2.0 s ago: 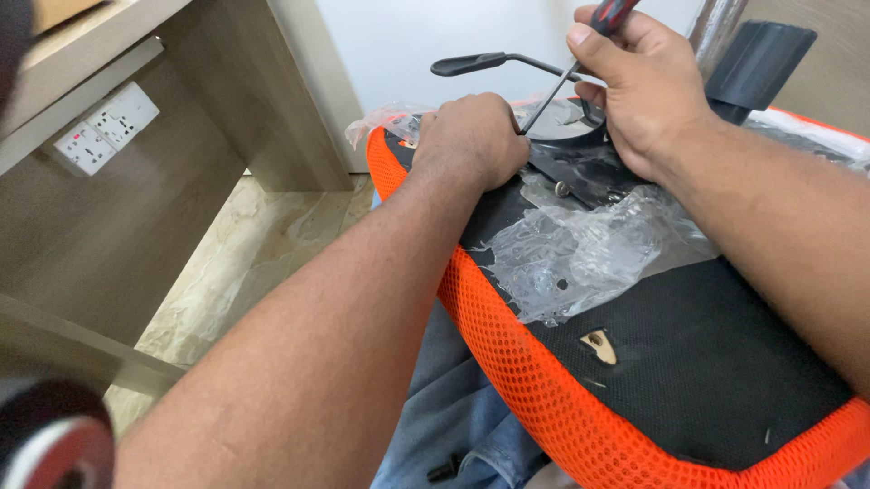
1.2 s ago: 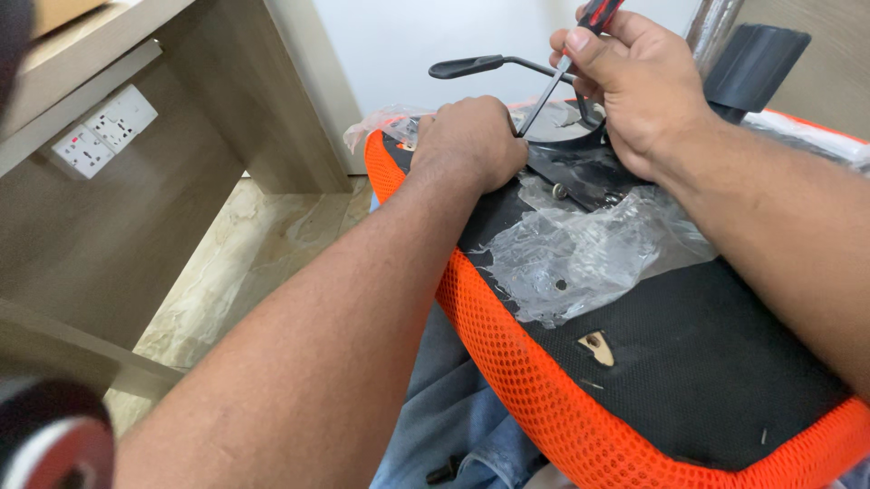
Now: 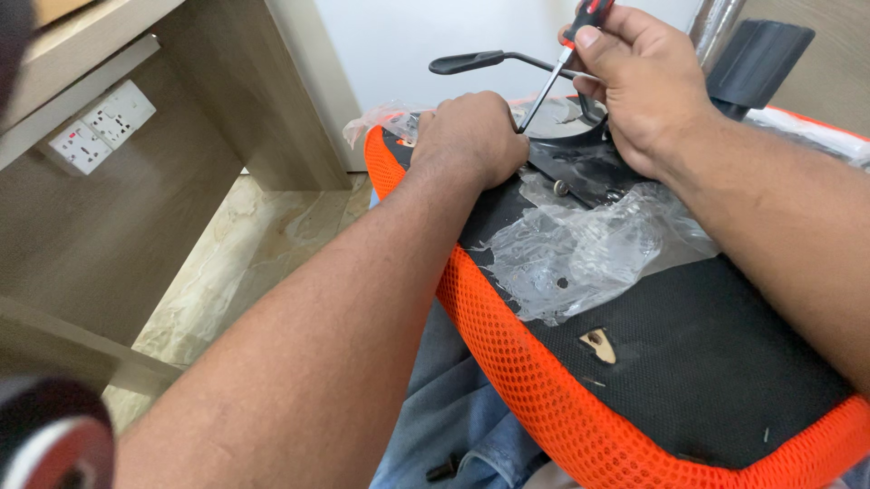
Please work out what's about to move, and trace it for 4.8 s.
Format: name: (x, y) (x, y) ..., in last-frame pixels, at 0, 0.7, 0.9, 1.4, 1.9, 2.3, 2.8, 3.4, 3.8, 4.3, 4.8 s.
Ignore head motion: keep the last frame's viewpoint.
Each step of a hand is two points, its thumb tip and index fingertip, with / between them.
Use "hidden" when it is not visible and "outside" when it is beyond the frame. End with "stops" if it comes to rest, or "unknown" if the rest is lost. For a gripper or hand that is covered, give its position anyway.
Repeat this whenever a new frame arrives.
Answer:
red and black screwdriver: (574, 41) (585, 46) (589, 40) (580, 38) (594, 38) (598, 32) (600, 32) (602, 31) (606, 37) (621, 37) (612, 48)
right hand: (583, 34)/(572, 20) (590, 31)/(580, 16) (582, 32)/(579, 20) (585, 30)/(575, 21) (584, 27)/(579, 22) (595, 27)/(581, 30) (591, 35)/(587, 30) (604, 37)/(595, 25) (604, 37)/(596, 31) (625, 21)/(624, 17) (611, 35)/(603, 35)

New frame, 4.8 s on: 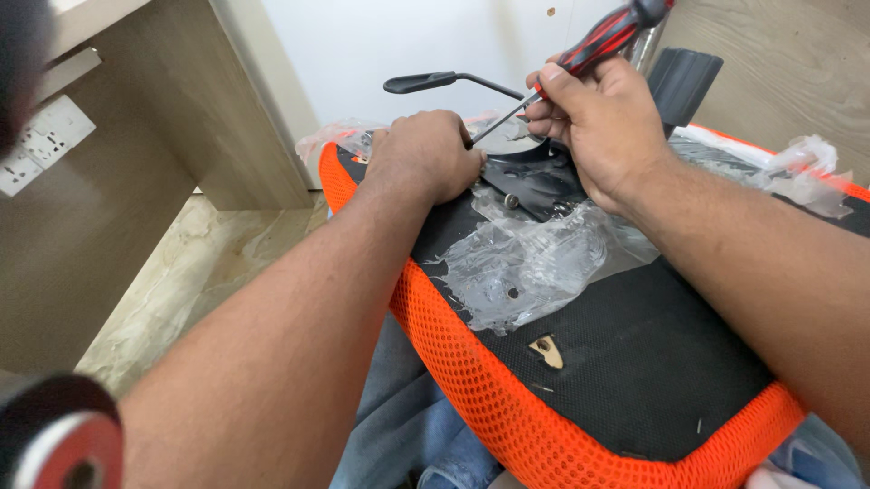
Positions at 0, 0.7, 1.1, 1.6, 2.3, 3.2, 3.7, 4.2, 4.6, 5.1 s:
left hand: (479, 162)/(463, 150) (460, 170)/(465, 157) (483, 168)/(453, 165) (484, 167)/(453, 158) (476, 163)/(459, 156) (462, 167)/(460, 156) (477, 165)/(453, 158) (477, 165)/(458, 156) (475, 165)/(456, 155) (469, 163)/(457, 154)
right hand: (551, 69)/(545, 68) (554, 69)/(539, 81) (552, 74)/(538, 81) (555, 76)/(539, 81) (554, 78)/(538, 83) (556, 82)/(543, 87) stops

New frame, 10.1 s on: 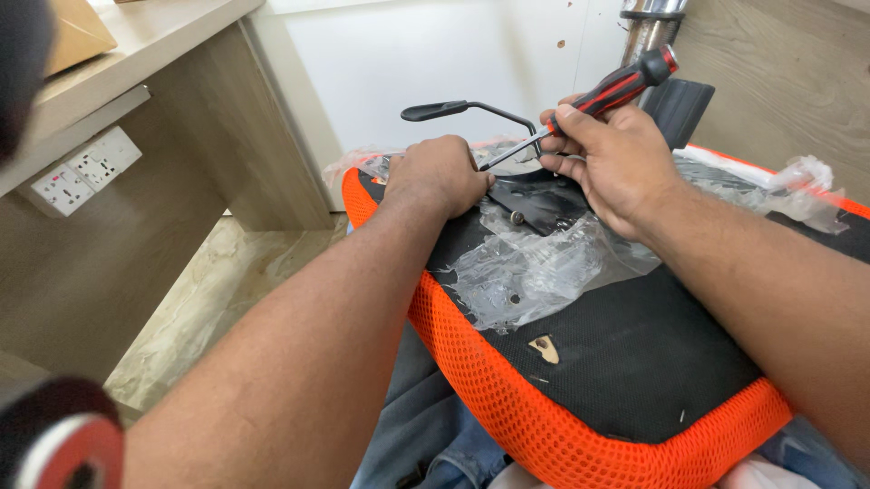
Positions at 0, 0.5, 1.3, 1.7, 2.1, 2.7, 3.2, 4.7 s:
red and black screwdriver: (568, 118) (568, 119) (568, 119) (568, 120) (567, 120) (567, 121) (568, 118) (540, 139)
small metal bolt with washer: hidden hidden (485, 168) hidden hidden hidden (486, 177) (507, 160)
left hand: (489, 183)/(469, 177) (484, 185)/(472, 177) (485, 173)/(468, 171) (502, 182)/(470, 178) (489, 183)/(470, 182) (477, 186)/(467, 180) (482, 182)/(463, 176) (504, 162)/(502, 151)
right hand: (566, 107)/(553, 110) (566, 110)/(554, 110) (563, 110)/(557, 106) (564, 112)/(556, 109) (565, 111)/(556, 109) (565, 111)/(557, 109) (565, 109)/(557, 107) (515, 136)/(507, 153)

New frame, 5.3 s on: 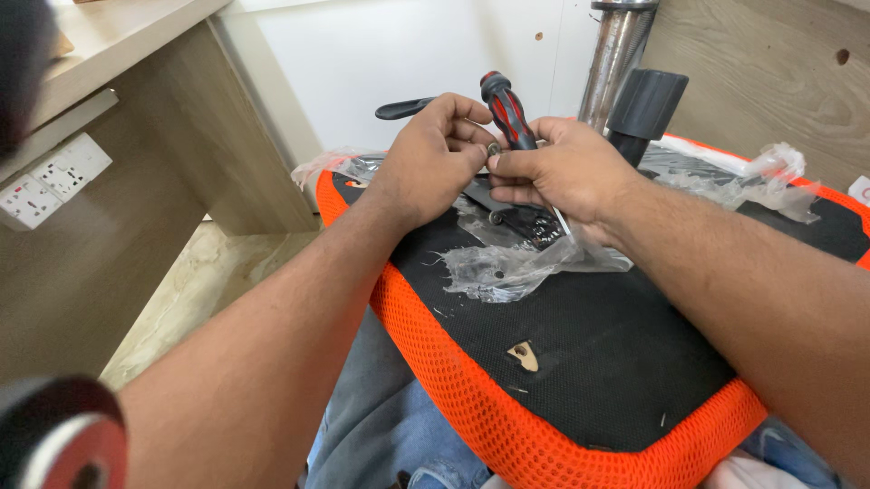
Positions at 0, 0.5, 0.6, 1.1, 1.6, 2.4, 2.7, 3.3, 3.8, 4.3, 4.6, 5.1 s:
red and black screwdriver: (526, 147) (525, 149) (524, 151) (523, 154) (524, 152) (525, 148) (528, 149) (543, 139) (547, 144) (506, 180) (516, 164) (588, 123)
small metal bolt with washer: (493, 151) (495, 154) (494, 156) (494, 155) (493, 154) (496, 157) (497, 158) hidden hidden hidden hidden (487, 183)
torn clear plastic wrap: (523, 268) (523, 268) (523, 268) (523, 268) (523, 268) (523, 268) (523, 268) (523, 268) (523, 268) (523, 268) (523, 268) (544, 243)
left hand: (479, 150)/(485, 119) (494, 153)/(491, 145) (495, 154)/(494, 145) (495, 146)/(495, 141) (488, 149)/(488, 141) (494, 144)/(488, 156) (497, 144)/(488, 155) (476, 139)/(464, 144) (470, 145)/(459, 145) (468, 169)/(465, 160) (468, 174)/(469, 166) (507, 220)/(497, 192)
right hand: (495, 160)/(498, 157) (490, 166)/(500, 154) (491, 169)/(497, 156) (489, 171)/(499, 157) (487, 174)/(497, 154) (493, 167)/(496, 161) (494, 163)/(497, 167) (513, 146)/(512, 145) (506, 167)/(517, 150) (495, 218)/(498, 178) (500, 198)/(515, 164) (558, 129)/(560, 126)

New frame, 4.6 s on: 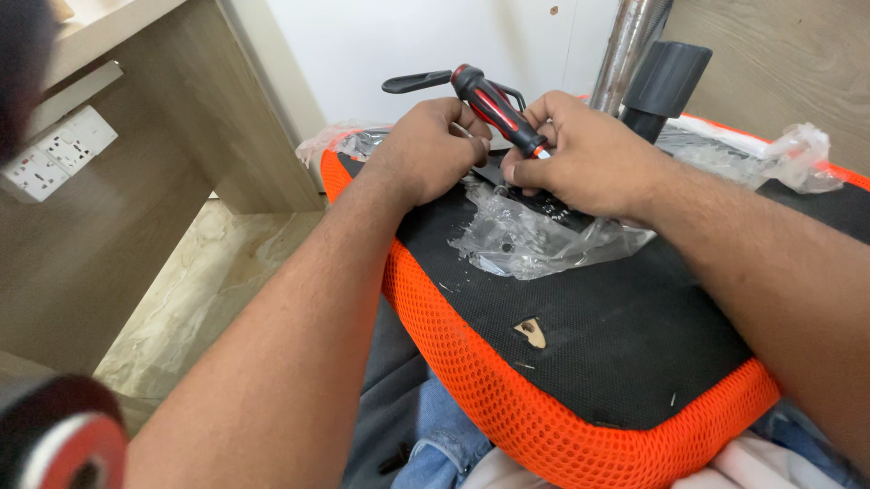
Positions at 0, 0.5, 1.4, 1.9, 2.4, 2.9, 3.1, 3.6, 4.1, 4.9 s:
red and black screwdriver: (527, 140) (605, 97) (667, 75) (679, 80) (639, 48) (656, 35) (663, 31) (676, 20) (675, 14) (666, 19)
chair gas lift with lever mechanism: (624, 49) (624, 49) (627, 45) (628, 46) (609, 40) (624, 34) (630, 32) (638, 24) (635, 24) (625, 32)
small metal bolt with washer: hidden (496, 159) (462, 133) (440, 110) hidden hidden hidden hidden hidden hidden
torn clear plastic wrap: (544, 242) (559, 220) (562, 192) (562, 192) (579, 204) (607, 199) (613, 201) (619, 198) (610, 199) (600, 193)
left hand: (477, 150)/(478, 142) (516, 198)/(506, 169) (451, 119)/(463, 104) (432, 108)/(438, 93) (532, 136)/(482, 167) (585, 251)/(517, 222) (578, 244)/(507, 243) (585, 268)/(516, 247) (562, 246)/(522, 244) (566, 258)/(512, 247)
right hand: (510, 176)/(526, 140) (573, 103)/(575, 100) (635, 74)/(646, 66) (647, 72)/(654, 74) (588, 57)/(589, 53) (585, 42)/(605, 34) (591, 43)/(606, 39) (596, 31)/(612, 30) (600, 31)/(634, 6) (587, 37)/(623, 15)

